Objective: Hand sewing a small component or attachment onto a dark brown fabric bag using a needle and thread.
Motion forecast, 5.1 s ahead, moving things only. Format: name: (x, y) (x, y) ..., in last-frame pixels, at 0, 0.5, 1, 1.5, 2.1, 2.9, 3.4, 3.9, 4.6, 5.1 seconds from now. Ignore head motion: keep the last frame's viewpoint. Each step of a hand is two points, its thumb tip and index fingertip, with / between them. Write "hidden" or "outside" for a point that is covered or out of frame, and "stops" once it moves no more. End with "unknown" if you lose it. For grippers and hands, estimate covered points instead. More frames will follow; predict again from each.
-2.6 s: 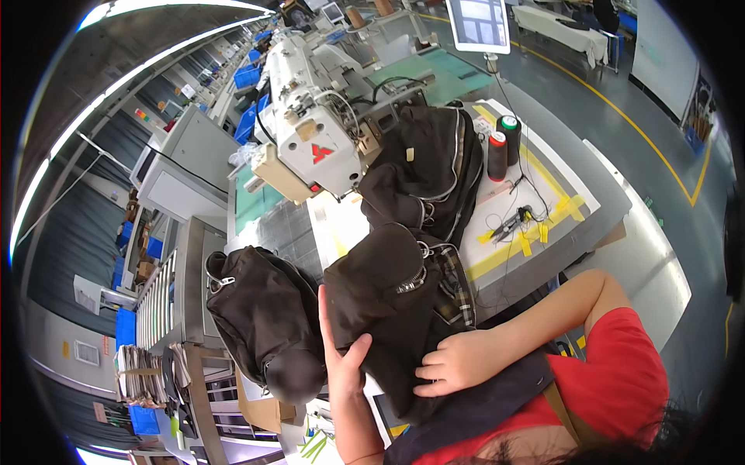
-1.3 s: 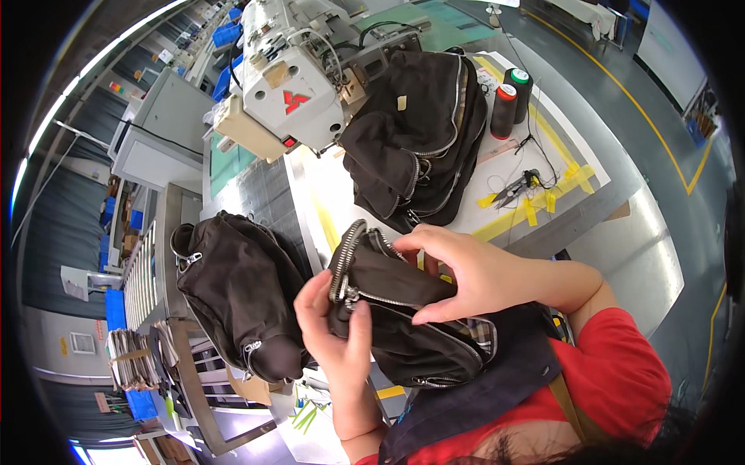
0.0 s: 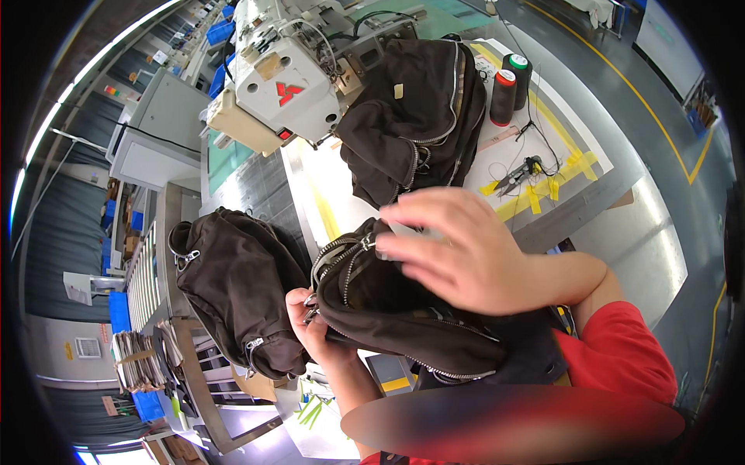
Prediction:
dark brown zippered bag with plaid lining: (398, 309) (408, 305) (421, 320) (423, 313) (415, 320) (468, 310) (440, 287) (436, 293) (434, 296) (436, 301)
left hand: (320, 312)/(306, 292) (315, 285)/(324, 265) (362, 280)/(345, 249) (367, 299)/(368, 287) (343, 298)/(338, 294) (460, 322)/(407, 226) (391, 241)/(406, 217) (383, 242)/(406, 221) (409, 273)/(402, 240) (414, 268)/(407, 257)
right hand: (417, 264)/(393, 243) (393, 205)/(363, 217) (365, 253)/(339, 244) (368, 239)/(351, 226) (397, 292)/(367, 213) (434, 294)/(428, 279) (480, 259)/(469, 226) (474, 269)/(449, 259) (470, 263)/(450, 252) (459, 265)/(445, 246)

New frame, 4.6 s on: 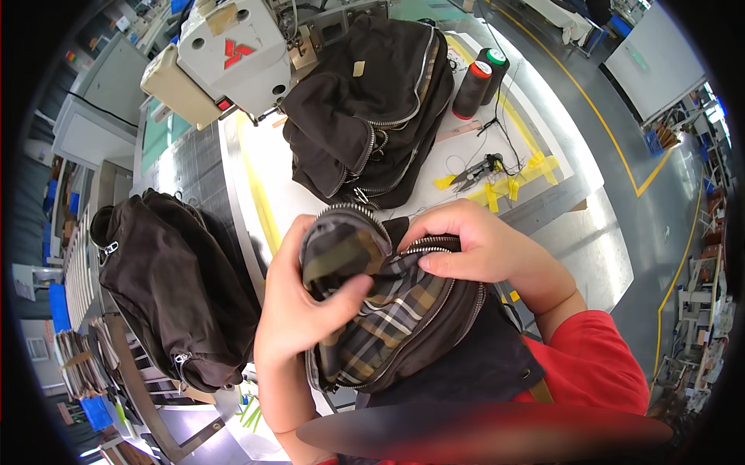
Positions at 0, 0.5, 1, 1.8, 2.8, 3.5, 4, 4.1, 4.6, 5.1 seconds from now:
dark brown zippered bag with plaid lining: (387, 302) (388, 308) (384, 304) (352, 284) (346, 286) (349, 307) (342, 299) (342, 297) (339, 294) (358, 306)
left hand: (358, 275)/(349, 235) (361, 268)/(353, 255) (362, 271)/(356, 249) (385, 337)/(398, 341) (430, 339)/(424, 311) (329, 328)/(254, 279) (297, 306)/(243, 281) (299, 303)/(245, 276) (298, 300)/(251, 274) (291, 396)/(232, 292)
right hand: (426, 264)/(403, 251) (415, 267)/(400, 245) (411, 265)/(393, 249) (417, 309)/(414, 315) (406, 280)/(417, 284) (403, 274)/(400, 256) (388, 287)/(380, 215) (386, 279)/(378, 212) (382, 272)/(374, 214) (384, 277)/(378, 233)

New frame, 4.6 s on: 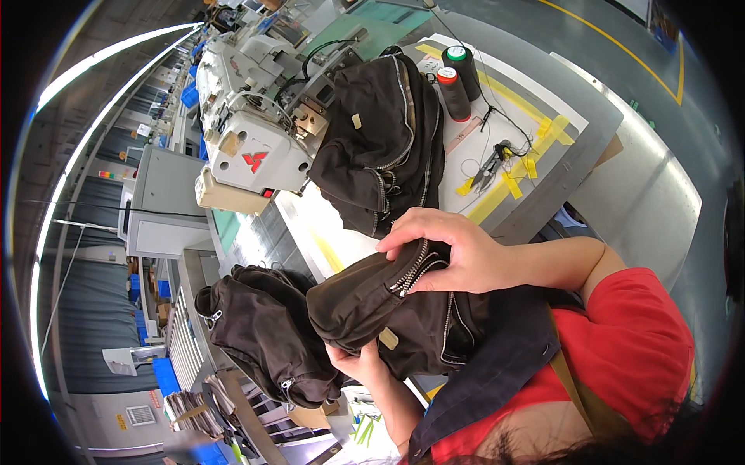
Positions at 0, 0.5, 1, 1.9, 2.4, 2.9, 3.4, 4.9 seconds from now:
dark brown zippered bag with plaid lining: (392, 310) (393, 318) (417, 330) (426, 314) (430, 312) (433, 310) (443, 303) (442, 305)
left hand: (369, 322)/(330, 311) (355, 390)/(312, 326) (401, 331)/(390, 326) (410, 327)/(411, 325) (419, 327)/(418, 324) (421, 324)/(420, 321) (422, 313)/(421, 316) (433, 315)/(428, 314)
right hand: (413, 287)/(386, 249) (414, 291)/(390, 262) (420, 307)/(394, 289) (442, 317)/(441, 324) (452, 313)/(453, 321) (457, 306)/(450, 321) (472, 254)/(463, 250) (477, 283)/(448, 292)

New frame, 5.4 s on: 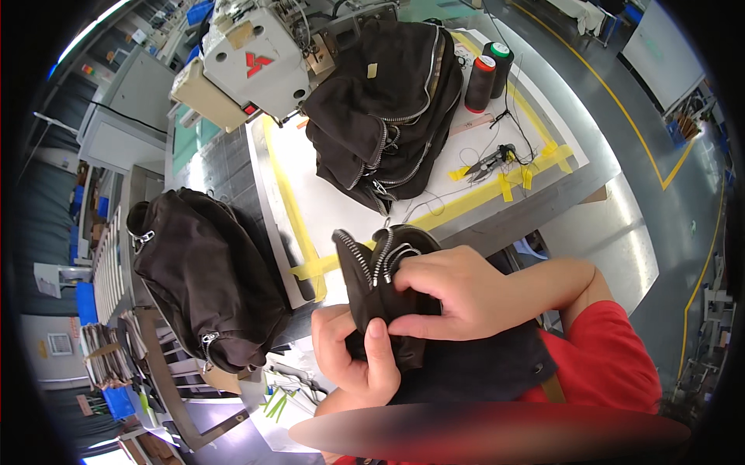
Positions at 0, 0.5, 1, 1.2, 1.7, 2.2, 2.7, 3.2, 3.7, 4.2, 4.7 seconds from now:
dark brown zippered bag with plaid lining: (384, 296) (368, 340) (381, 316) (393, 313) (402, 308) (406, 311) (408, 311) (402, 307) (411, 291) (418, 280) (414, 282)
left hand: (381, 317)/(373, 314) (372, 365)/(318, 329) (369, 287)/(350, 286) (385, 289)/(365, 291) (391, 284)/(372, 288) (400, 288)/(379, 292) (395, 284)/(377, 287) (391, 275)/(375, 277) (399, 253)/(384, 256) (410, 236)/(392, 229) (391, 224)/(372, 217)
right hand: (402, 332)/(407, 294) (386, 364)/(390, 342) (386, 279)/(375, 280) (397, 275)/(384, 276) (419, 274)/(403, 269) (404, 275)/(407, 254) (402, 269)/(402, 253) (397, 252)/(395, 245) (467, 237)/(464, 227) (523, 143)/(522, 138) (516, 64)/(516, 59)

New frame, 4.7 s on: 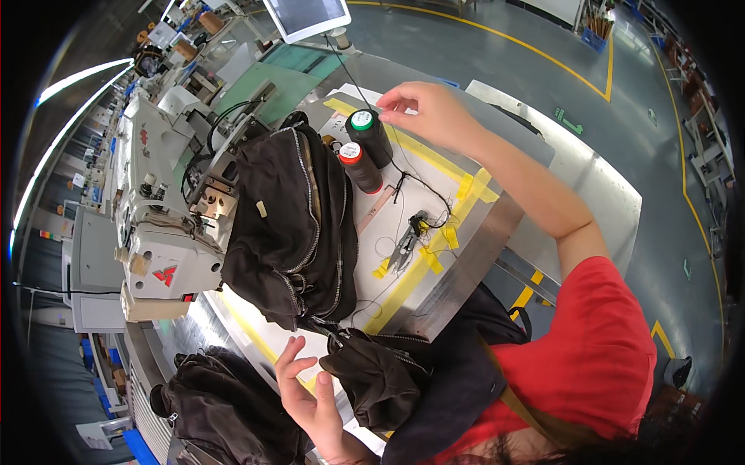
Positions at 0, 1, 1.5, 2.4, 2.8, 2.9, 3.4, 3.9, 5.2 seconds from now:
dark brown zippered bag with plaid lining: (291, 223) (291, 223) (291, 223) (269, 285) (280, 265) (271, 271) (273, 239) stops
hand sewing needle with dark thread: hidden hidden hidden hidden hidden hidden hidden (372, 127) (398, 276)
left hand: (328, 368)/(315, 361) (273, 328)/(250, 311) (386, 360)/(369, 345) (328, 391)/(238, 401) (281, 381)/(246, 380) (268, 387)/(250, 391) (267, 335)/(247, 333) (343, 265)/(329, 230) (386, 294)/(380, 268)
right hand: (386, 118)/(385, 109) (371, 276)/(358, 267) (335, 279)/(301, 252) (308, 383)/(275, 386) (308, 389)/(296, 398) (310, 402)/(305, 406) (325, 342)/(313, 349) (379, 128)/(377, 122) (407, 269)/(404, 263)

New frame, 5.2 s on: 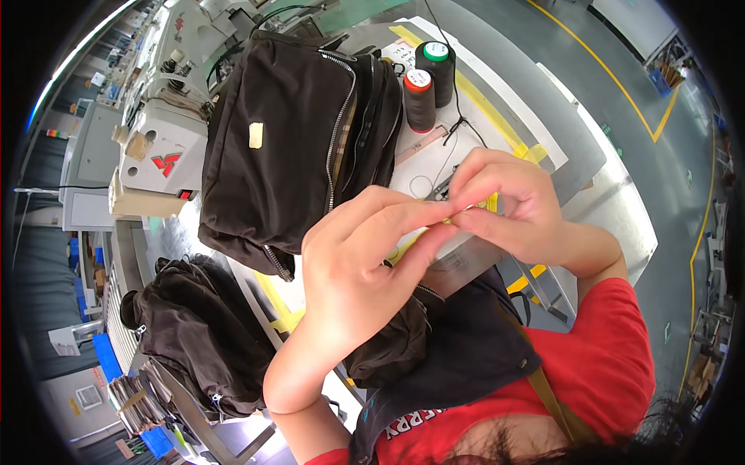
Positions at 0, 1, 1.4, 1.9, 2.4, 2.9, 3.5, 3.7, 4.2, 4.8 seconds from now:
dark thread spool with red top: (419, 100) (419, 100) (419, 100) (419, 100) (419, 100) (440, 173) (436, 149) stops
black thread snips: (445, 187) (445, 187) (445, 187) (445, 187) (445, 187) (445, 187) (423, 196) (424, 181) (425, 148) (416, 151)
hand sewing needle with dark thread: (451, 217) (398, 237) (365, 252) (343, 243) (359, 233) (409, 100) (350, 70) (322, 71) (304, 72) (242, 76)
left hand: (430, 234)/(439, 201) (387, 245)/(385, 241) (359, 254)/(355, 252) (339, 241)/(343, 239) (357, 231)/(366, 230) (402, 94)/(407, 132) (341, 56)/(349, 80) (315, 56)/(318, 85) (294, 60)/(297, 88) (233, 69)/(251, 89)
right hand: (460, 213)/(461, 205) (414, 232)/(415, 223) (518, 135)/(525, 133) (488, 129)/(485, 121) (451, 130)/(454, 131) (422, 124)/(423, 124) (446, 194)/(438, 186) (439, 176)/(437, 170) (420, 160)/(432, 148) (407, 160)/(424, 147)

